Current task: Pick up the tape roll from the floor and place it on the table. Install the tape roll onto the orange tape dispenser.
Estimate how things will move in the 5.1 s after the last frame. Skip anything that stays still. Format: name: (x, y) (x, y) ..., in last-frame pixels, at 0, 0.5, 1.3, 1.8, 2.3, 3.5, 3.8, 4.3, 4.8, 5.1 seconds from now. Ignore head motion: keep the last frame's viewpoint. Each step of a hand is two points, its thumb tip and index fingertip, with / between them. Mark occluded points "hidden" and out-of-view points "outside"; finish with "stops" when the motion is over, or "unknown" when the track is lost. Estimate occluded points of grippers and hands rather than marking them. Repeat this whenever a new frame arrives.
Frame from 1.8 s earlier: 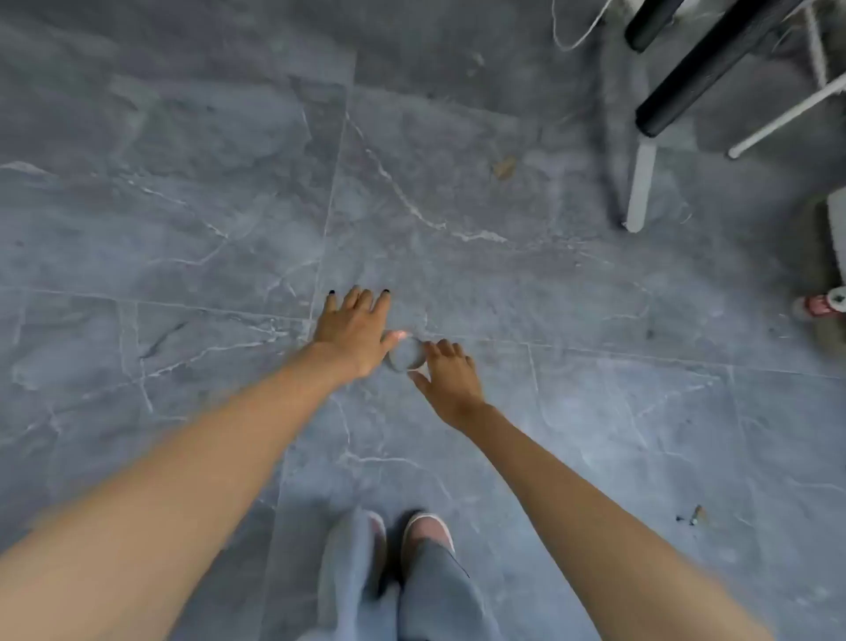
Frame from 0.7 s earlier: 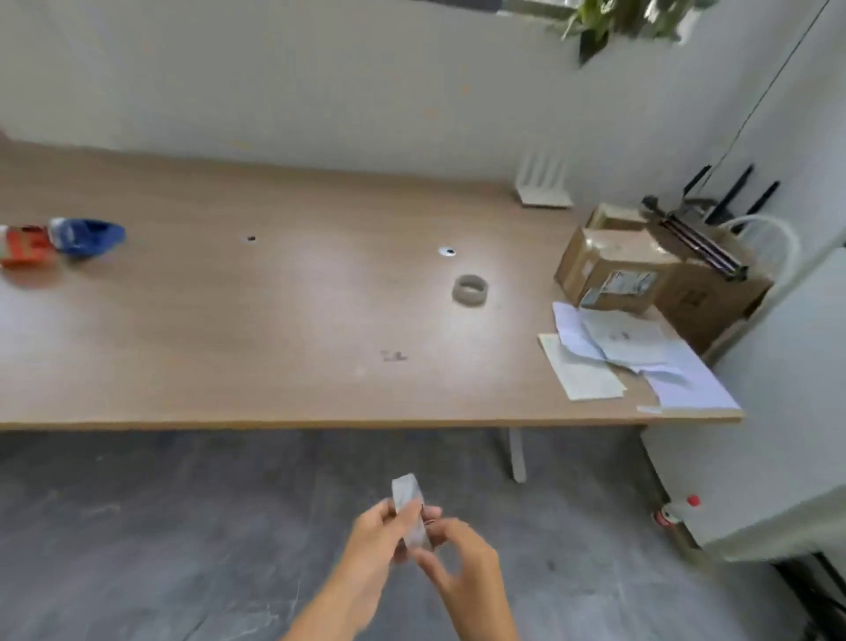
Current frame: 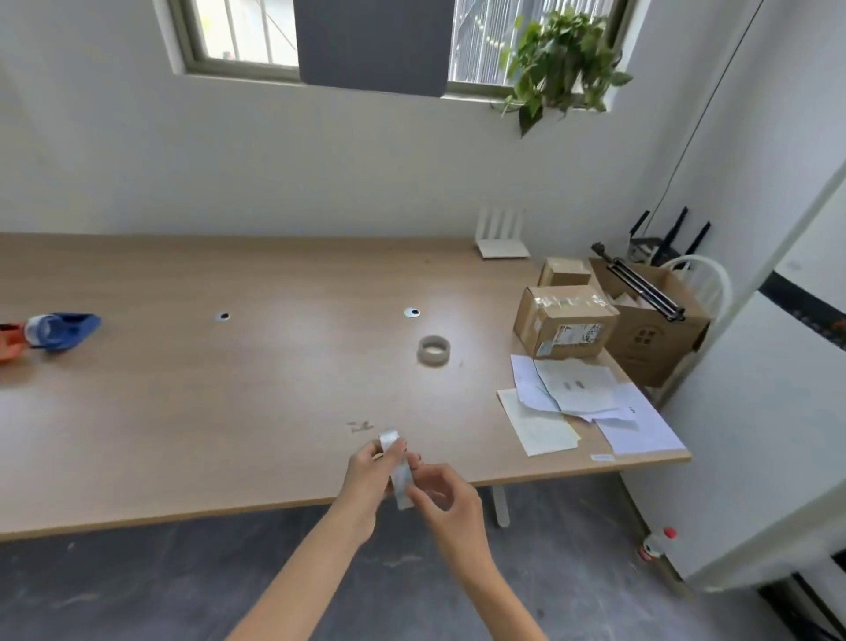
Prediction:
narrow clear tape roll: (398, 469) (385, 345) (389, 335) (395, 318) (354, 319) (205, 314) (191, 315) (137, 314) (65, 325) (47, 326)
narrow clear tape roll: (434, 350) (434, 350) (435, 358) (435, 329) (396, 324) (246, 317) (225, 318) (180, 317) (103, 327) (82, 329)
left hand: (402, 440)/(411, 449) (392, 334)/(392, 336) (394, 328)/(394, 328) (402, 309)/(400, 311) (360, 308)/(360, 310) (209, 301)/(208, 303) (196, 303)/(195, 304) (137, 302)/(138, 302) (58, 311)/(55, 312) (36, 314)/(35, 315)
right hand: (408, 492)/(409, 485) (424, 357)/(423, 355) (443, 362)/(436, 360) (435, 309)/(433, 314) (385, 310)/(389, 309) (228, 297)/(232, 306) (207, 300)/(210, 308) (160, 300)/(165, 308) (80, 311)/(86, 320) (61, 313)/(65, 322)

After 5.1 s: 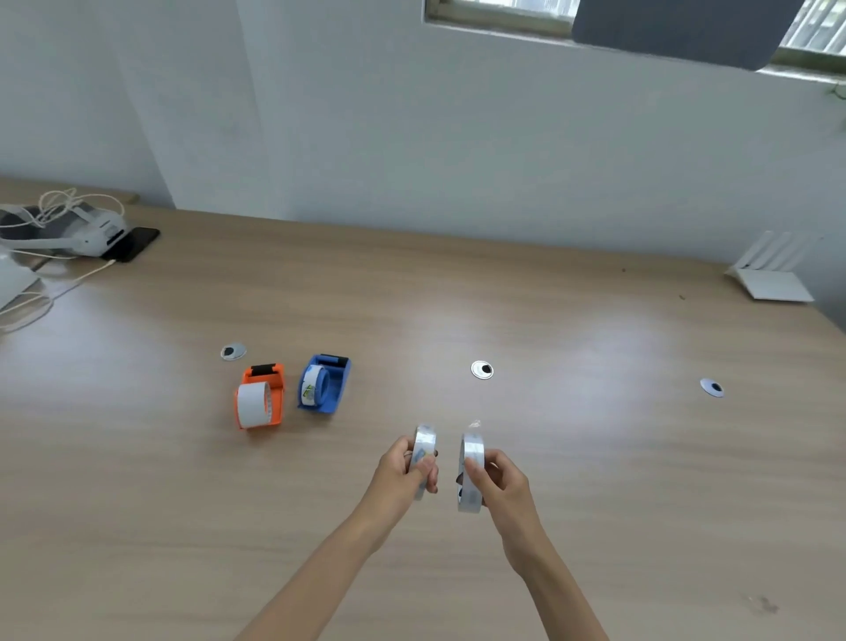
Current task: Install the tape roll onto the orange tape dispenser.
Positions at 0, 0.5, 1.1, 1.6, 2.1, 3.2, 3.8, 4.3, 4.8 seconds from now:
narrow clear tape roll: (423, 461) (337, 449) (355, 403) (379, 403) (379, 400) (358, 386) stops
narrow clear tape roll: (471, 472) (373, 465) (408, 412) (430, 413) (422, 406) stops
orange tape dispenser: (260, 397) (260, 397) (260, 397) (260, 397) (260, 397) (273, 386) (282, 389) (255, 389) (225, 390)
wide clear tape roll: (254, 404) (254, 404) (254, 404) (254, 404) (254, 404) (266, 392) (274, 396) (251, 387) (251, 395)
left hand: (428, 455)/(431, 459) (331, 444)/(332, 445) (362, 412)/(347, 407) (356, 437)/(373, 421) (383, 432)/(385, 412) (275, 388)/(258, 370) (273, 383)/(270, 381) (249, 389)/(251, 384) (213, 378)/(217, 382)
right hand: (464, 459)/(463, 470) (360, 452)/(359, 461) (387, 414)/(395, 419) (414, 429)/(415, 421) (409, 431)/(414, 410) (301, 399)/(314, 390) (292, 394)/(320, 386) (239, 393)/(244, 388) (254, 391)/(258, 397)

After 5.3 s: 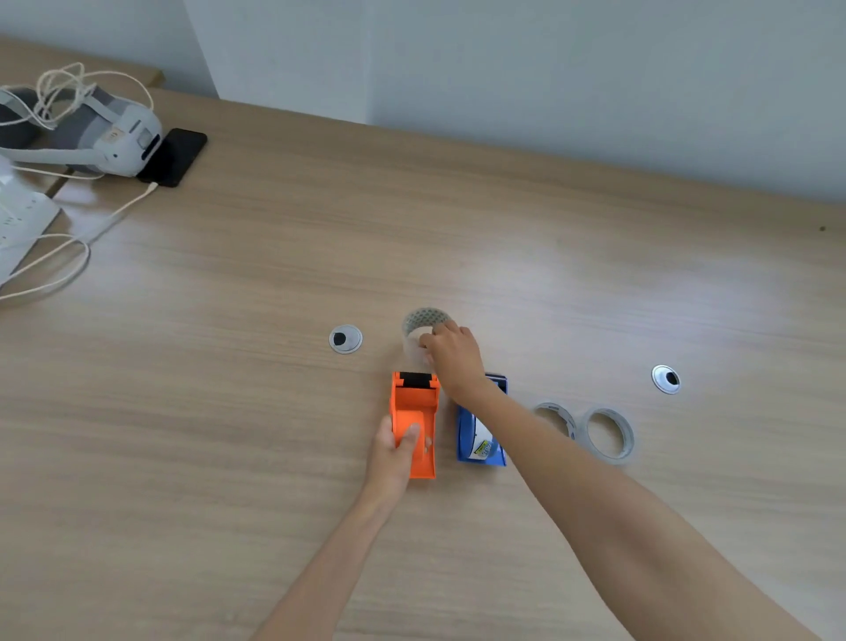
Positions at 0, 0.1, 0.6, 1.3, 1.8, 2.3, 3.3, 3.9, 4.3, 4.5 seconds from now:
narrow clear tape roll: (553, 423) (553, 423) (553, 423) (543, 433) (544, 502) (498, 589) (496, 540) (499, 524) stops
orange tape dispenser: (414, 424) (415, 424) (414, 422) (413, 437) (434, 463) (467, 524) (498, 494) (511, 492) stops
left hand: (412, 424)/(417, 422) (413, 424)/(418, 422) (414, 438)/(421, 440) (410, 445)/(421, 456) (437, 472)/(447, 490) (478, 537)/(487, 524) (473, 459)/(524, 465) (510, 482)/(528, 484) (509, 498)/(531, 490) (514, 496)/(525, 481)
right hand: (443, 366)/(427, 353) (445, 357)/(429, 350) (512, 353)/(507, 340) (539, 456)/(536, 447) (536, 530)/(544, 520) (498, 515)/(476, 521) (494, 510)/(478, 481) (506, 480)/(489, 457) (509, 468)/(483, 455) (510, 462)/(482, 454)

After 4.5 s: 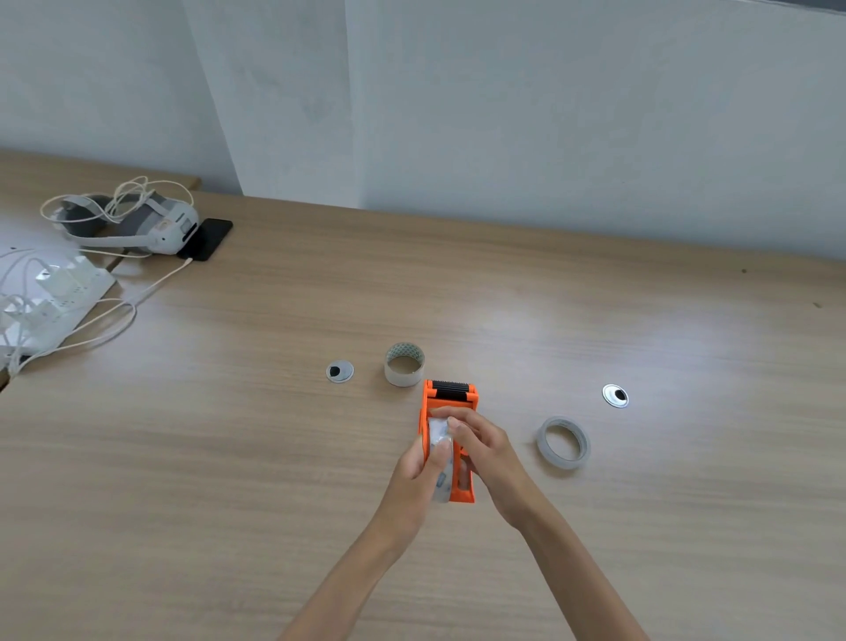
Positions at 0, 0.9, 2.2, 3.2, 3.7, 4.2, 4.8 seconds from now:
narrow clear tape roll: (440, 457) (426, 441) (437, 435) (433, 428) (435, 436) (435, 445) (439, 447)
orange tape dispenser: (449, 440) (429, 421) (452, 426) (441, 411) (446, 418) (445, 427) (449, 431)
left hand: (451, 439)/(464, 435) (432, 421)/(445, 426) (450, 413)/(442, 456) (440, 414)/(438, 456) (440, 427)/(442, 463) (438, 438)/(443, 479) (442, 441)/(452, 480)
right hand: (451, 420)/(431, 415) (423, 413)/(417, 399) (450, 336)/(449, 348) (473, 329)/(467, 339) (467, 327)/(463, 337) (470, 349)/(466, 355) (464, 352)/(463, 359)

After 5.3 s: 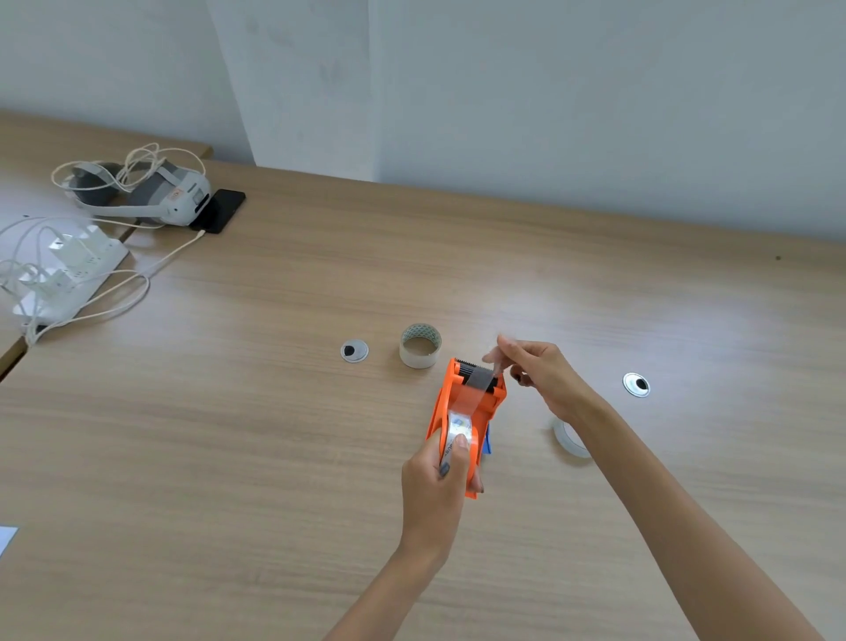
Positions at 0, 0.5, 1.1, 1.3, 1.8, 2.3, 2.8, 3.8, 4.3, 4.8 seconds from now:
narrow clear tape roll: (457, 440) (469, 440) (476, 448) (474, 449) (465, 440) (468, 443) (473, 439) (442, 431) stops
orange tape dispenser: (465, 424) (481, 424) (486, 433) (483, 434) (469, 427) (466, 426) (471, 425) (459, 415) stops
left hand: (460, 434)/(471, 474) (470, 442)/(483, 473) (485, 445)/(492, 471) (481, 446)/(490, 472) (470, 440)/(479, 469) (471, 439)/(481, 464) (476, 433)/(490, 455) (445, 436)/(454, 462) (448, 437)/(458, 462) (454, 433)/(462, 460)
right hand: (499, 336)/(485, 361) (507, 338)/(497, 354) (505, 345)/(499, 359) (500, 349)/(494, 366) (497, 351)/(480, 379) (474, 377)/(478, 383) (469, 362)/(482, 374) (456, 348)/(462, 353) (457, 345)/(472, 351) (463, 353)/(468, 359)

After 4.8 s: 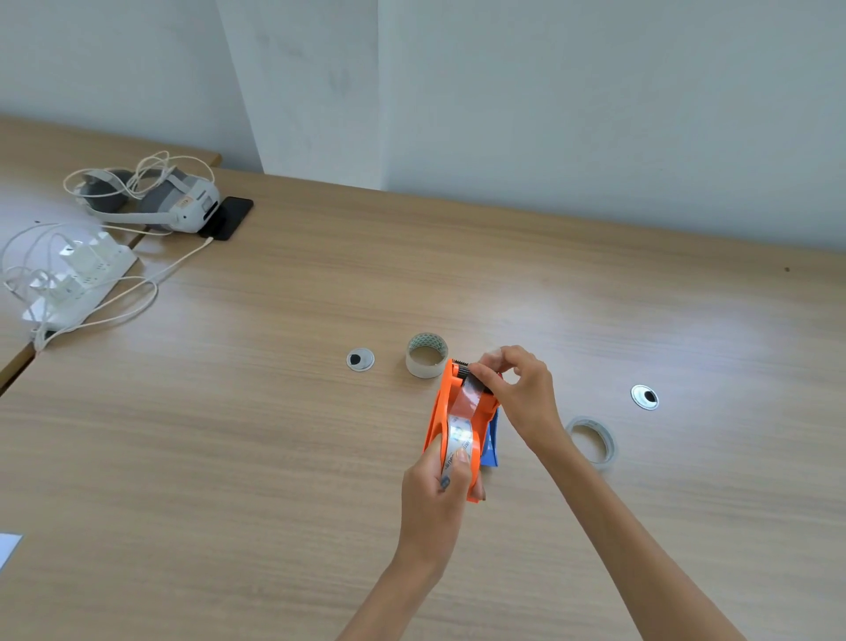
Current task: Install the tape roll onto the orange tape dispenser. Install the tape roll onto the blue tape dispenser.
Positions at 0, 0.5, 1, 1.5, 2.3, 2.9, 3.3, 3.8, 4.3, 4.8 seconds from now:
narrow clear tape roll: (457, 445) (456, 445) (473, 455) (469, 459) (427, 428) (389, 408) (388, 399) (385, 409) (387, 423) (399, 413)
orange tape dispenser: (461, 428) (460, 427) (474, 436) (480, 431) (441, 412) (405, 416) (403, 411) (399, 416) (398, 416) (405, 410)
left hand: (463, 448)/(471, 476) (464, 450)/(472, 470) (478, 458)/(487, 476) (472, 467)/(481, 497) (436, 434)/(444, 460) (391, 408)/(404, 430) (394, 398)/(407, 411) (389, 406)/(402, 420) (388, 417)/(398, 425) (402, 409)/(407, 393)
right hand: (472, 366)/(476, 372) (479, 369)/(480, 379) (471, 374)/(484, 374) (472, 361)/(472, 353) (431, 383)/(431, 386) (430, 377)/(393, 401) (434, 389)/(409, 406) (428, 395)/(422, 412) (402, 424)/(403, 421) (506, 419)/(500, 422)

